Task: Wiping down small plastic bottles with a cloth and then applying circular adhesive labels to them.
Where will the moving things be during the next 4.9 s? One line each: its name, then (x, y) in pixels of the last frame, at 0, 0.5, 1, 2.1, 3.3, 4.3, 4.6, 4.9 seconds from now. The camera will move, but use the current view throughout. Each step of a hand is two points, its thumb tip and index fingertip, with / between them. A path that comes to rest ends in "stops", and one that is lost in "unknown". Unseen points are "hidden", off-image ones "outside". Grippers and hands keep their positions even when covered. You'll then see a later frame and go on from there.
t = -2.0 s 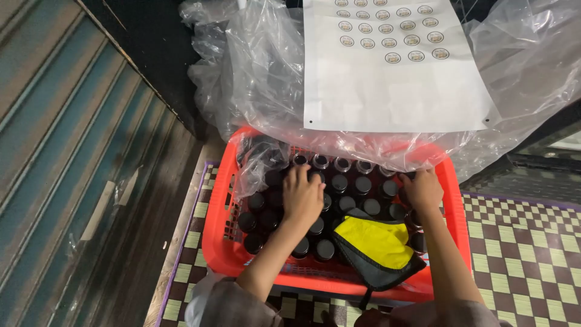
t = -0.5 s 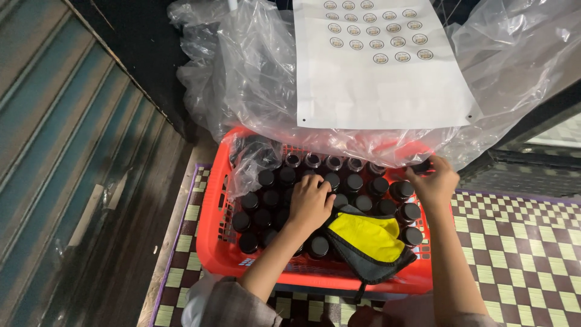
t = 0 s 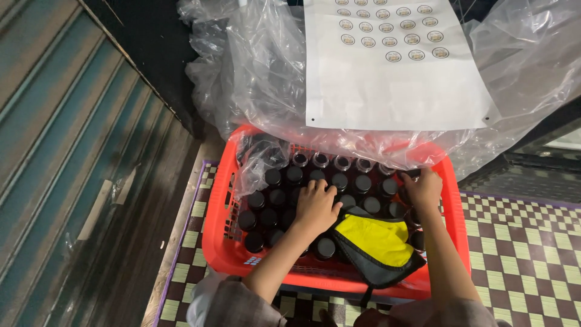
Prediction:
clear bottle of dark liquid: (386, 171) (386, 171) (387, 169) (405, 169) (364, 200) stops
left hand: (340, 205)/(332, 197) (341, 209)/(333, 200) (340, 210)/(333, 199) (341, 210)/(333, 193) (362, 229)/(358, 185) (261, 169)/(273, 168) (244, 170)/(248, 161) (243, 167)/(243, 166)
right hand: (402, 177)/(414, 175) (384, 172)/(395, 171) (377, 173)/(396, 168) (397, 164)/(415, 153) (348, 208)/(369, 184) (345, 208)/(365, 185) stops

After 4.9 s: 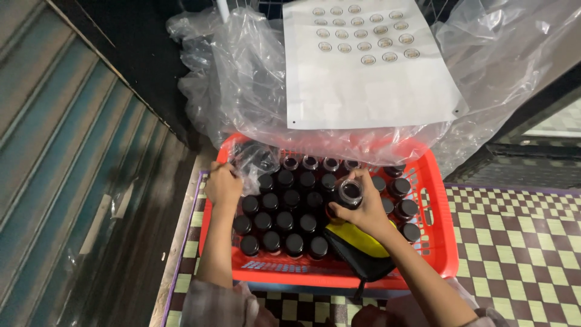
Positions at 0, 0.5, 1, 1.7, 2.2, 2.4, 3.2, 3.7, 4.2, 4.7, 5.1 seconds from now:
black bottle cap: hidden (286, 166) (325, 179) (340, 176) (352, 174) (376, 164) (357, 189) (353, 188) stops
left hand: (235, 175)/(235, 173) (286, 173)/(275, 166) (324, 182)/(323, 168) (335, 224)/(331, 167) (350, 220)/(335, 176) (353, 219)/(339, 180) (358, 213)/(350, 182) (342, 192)/(345, 182) (334, 188)/(344, 182) (336, 190)/(345, 183) (347, 194)/(347, 186)
right hand: (329, 206)/(348, 182) (330, 206)/(348, 182) (327, 209)/(337, 165) (333, 213)/(343, 186) (335, 223)/(351, 167) (359, 191)/(380, 152) (353, 196)/(351, 172) (356, 201)/(353, 174) (354, 199)/(352, 173) (348, 201)/(353, 175) (362, 188)/(347, 178)

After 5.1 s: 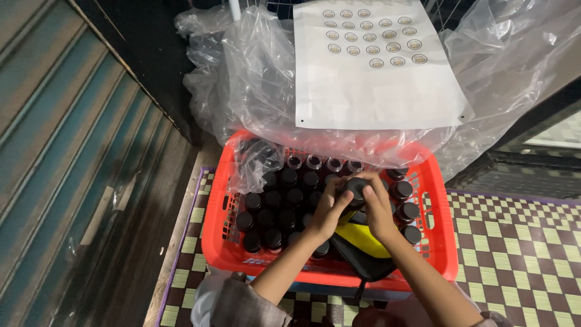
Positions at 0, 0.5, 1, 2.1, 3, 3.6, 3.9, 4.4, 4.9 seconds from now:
left hand: (354, 192)/(353, 184) (356, 190)/(352, 182) (351, 187)/(349, 180) (349, 189)/(355, 183) (353, 189)/(350, 183) (358, 183)/(360, 175) (341, 179)/(349, 174) (338, 177)/(351, 174) (351, 182)/(354, 178)
right hand: (369, 186)/(353, 177) (362, 182)/(344, 176) (344, 203)/(349, 169) (351, 191)/(347, 176) (368, 177)/(345, 178) (361, 181)/(346, 170) (340, 203)/(348, 173) (354, 192)/(349, 173) (347, 196)/(344, 174)

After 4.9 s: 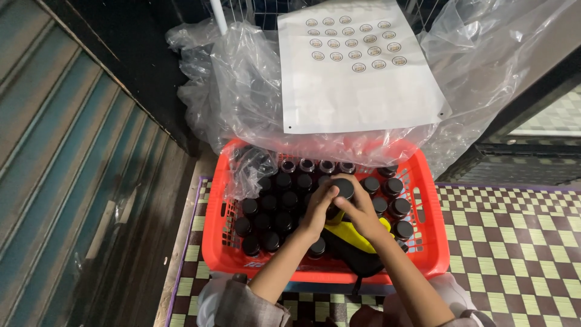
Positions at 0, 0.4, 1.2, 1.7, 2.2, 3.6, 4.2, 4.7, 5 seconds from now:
left hand: (339, 184)/(343, 179) (336, 184)/(345, 186) (337, 180)/(345, 181) (338, 183)/(344, 183) (334, 184)/(343, 184) (350, 208)/(338, 181) (351, 210)/(342, 180) (353, 206)/(337, 180) (361, 214)/(340, 189)
right hand: (334, 197)/(332, 176) (346, 181)/(327, 183) (348, 182)/(330, 186) (347, 184)/(330, 186) (350, 185)/(332, 183) (340, 194)/(344, 175) (333, 196)/(342, 177) (336, 192)/(343, 175) (364, 176)/(342, 176)

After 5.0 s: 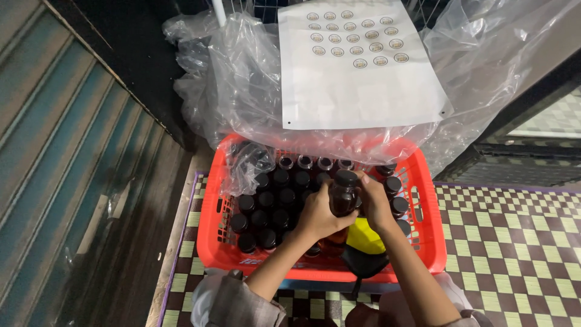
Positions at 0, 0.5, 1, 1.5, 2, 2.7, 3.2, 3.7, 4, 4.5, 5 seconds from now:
clear bottle of dark liquid: (340, 209) (337, 218) (333, 218) (320, 205) (310, 202) (326, 203) (326, 202) (315, 183) (322, 188) (333, 199) (338, 212)
black bottle cap: (346, 179) (341, 176) (339, 181) (315, 161) (300, 157) hidden hidden (310, 156) (326, 166) (339, 175) (346, 190)
yellow and grey cloth: (365, 243) (365, 243) (365, 243) (365, 243) (360, 244) (352, 190) (340, 179) (326, 210) (331, 204) (338, 212) (357, 208)
left hand: (360, 213)/(339, 188) (356, 211)/(345, 191) (343, 220)/(351, 197) (326, 191)/(328, 174) (304, 185)/(316, 175) (330, 187)/(332, 181) (327, 188)/(330, 175) (304, 173)/(313, 161) (320, 183)/(328, 170) (332, 201)/(338, 178) (356, 228)/(341, 171)
right hand: (363, 175)/(341, 174) (356, 181)/(339, 172) (351, 198)/(342, 174) (327, 199)/(336, 196) (347, 228)/(352, 222) (340, 194)/(340, 173) (332, 200)/(329, 180) (311, 231)/(312, 208) (317, 232)/(313, 204) (349, 198)/(354, 165) (360, 185)/(355, 195)

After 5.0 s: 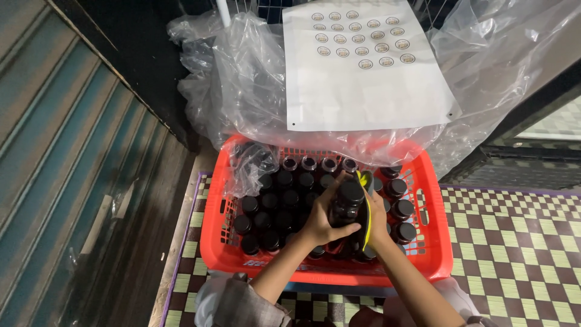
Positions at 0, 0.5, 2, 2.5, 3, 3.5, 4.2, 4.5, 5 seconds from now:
clear bottle of dark liquid: (343, 213) (336, 206) (341, 203) (333, 210) (331, 212) (331, 213) (337, 205) (338, 206) (335, 212)
black bottle cap: (350, 192) (343, 185) (350, 182) (335, 192) (333, 193) (333, 196) (342, 185) (344, 185) (336, 194)
yellow and grey cloth: (364, 211) (353, 218) (356, 213) (353, 217) (350, 219) (354, 218) (352, 217) (355, 218) (355, 224)
left hand: (361, 230)/(346, 173) (348, 219)/(346, 174) (342, 203)/(343, 172) (317, 180)/(345, 179) (320, 177)/(312, 166) (309, 176)/(317, 173) (314, 182)/(325, 172) (321, 188)/(328, 169) (316, 183)/(332, 167)
right hand: (365, 187)/(360, 197) (347, 207)/(352, 199) (347, 191)/(349, 188) (344, 194)/(345, 190) (341, 201)/(339, 203) (339, 198)/(341, 200) (343, 198)/(340, 196) (347, 195)/(350, 186) (343, 212)/(341, 188)

